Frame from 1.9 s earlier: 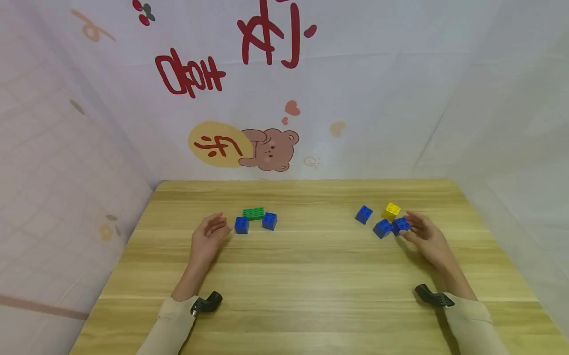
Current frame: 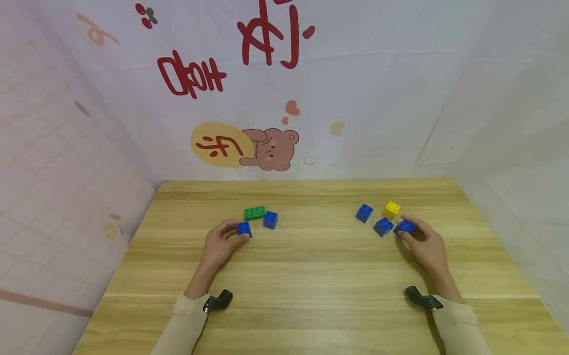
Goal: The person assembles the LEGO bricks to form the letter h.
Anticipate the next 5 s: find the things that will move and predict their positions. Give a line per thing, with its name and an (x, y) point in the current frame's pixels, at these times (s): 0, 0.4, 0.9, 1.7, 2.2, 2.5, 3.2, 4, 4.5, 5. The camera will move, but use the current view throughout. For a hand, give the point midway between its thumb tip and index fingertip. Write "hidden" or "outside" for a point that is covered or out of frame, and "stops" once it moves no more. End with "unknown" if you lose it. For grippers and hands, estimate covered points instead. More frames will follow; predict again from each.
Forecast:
blue square LEGO brick: (244, 230) (244, 231) (247, 233) (252, 236) (252, 235) (255, 237) (257, 238) (265, 241) stops
blue square LEGO brick: (405, 228) (404, 231) (402, 233) (393, 237) (386, 240) (379, 243) (369, 244) (358, 243) (353, 244) (349, 245)
left hand: (245, 231) (244, 232) (247, 235) (252, 238) (252, 238) (256, 240) (258, 241) (265, 243) stops
right hand: (405, 224) (404, 227) (403, 233) (395, 238) (387, 242) (378, 244) (368, 247) (358, 246) (354, 247) (350, 247)

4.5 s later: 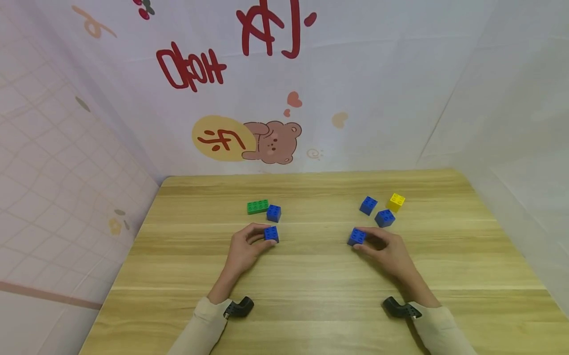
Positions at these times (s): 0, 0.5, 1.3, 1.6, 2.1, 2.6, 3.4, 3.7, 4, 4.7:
blue square LEGO brick: (271, 234) (272, 234) (283, 233) (287, 233) (296, 231) (304, 229) (311, 226) (310, 226) (309, 223) (317, 222)
blue square LEGO brick: (357, 237) (353, 237) (348, 237) (344, 238) (341, 237) (332, 234) (327, 231) (327, 232) stops
left hand: (272, 237) (273, 237) (284, 236) (288, 235) (297, 234) (304, 231) (313, 228) (312, 228) (311, 224) (319, 224)
right hand: (358, 239) (354, 240) (349, 240) (344, 240) (341, 240) (332, 238) (327, 234) (326, 235) stops

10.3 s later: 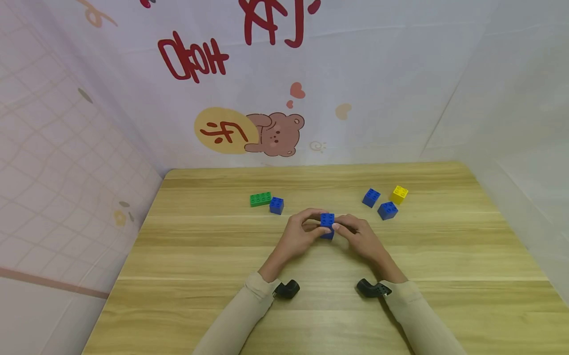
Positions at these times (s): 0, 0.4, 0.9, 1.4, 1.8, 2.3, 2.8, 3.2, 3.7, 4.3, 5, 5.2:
left hand: (330, 223) (330, 223) (329, 223) (330, 223) (329, 224) (330, 225) (329, 226) (331, 227) (331, 229) (317, 220) (283, 198) (276, 194)

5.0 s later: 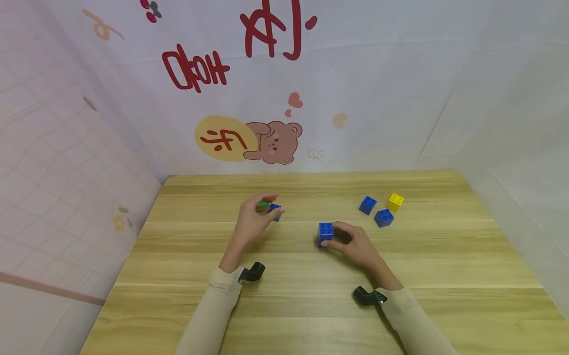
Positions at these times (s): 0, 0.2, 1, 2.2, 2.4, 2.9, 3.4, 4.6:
blue square LEGO brick: (384, 218) (384, 218) (384, 218) (384, 218) (384, 218) (384, 218) (384, 216) (374, 224)
left hand: (281, 204) (274, 201) (263, 199) (276, 212) (277, 213) (279, 218) (279, 219) (280, 224)
right hand: (324, 239) (324, 240) (324, 239) (334, 230) (339, 227) (365, 214) (385, 209) (373, 222)

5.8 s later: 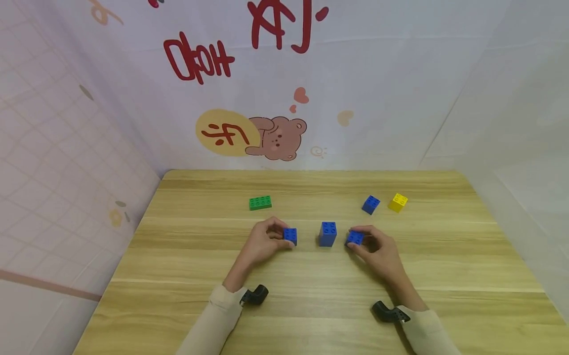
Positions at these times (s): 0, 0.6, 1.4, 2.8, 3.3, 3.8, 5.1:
blue square LEGO brick: (290, 236) (295, 244) (310, 255) (316, 259) (313, 258) stops
blue square LEGO brick: (355, 239) (348, 244) (336, 254) (331, 252) (326, 254) stops
left hand: (291, 240) (296, 248) (311, 259) (317, 264) stops
right hand: (353, 240) (345, 246) (332, 256) (331, 254) (325, 257) stops

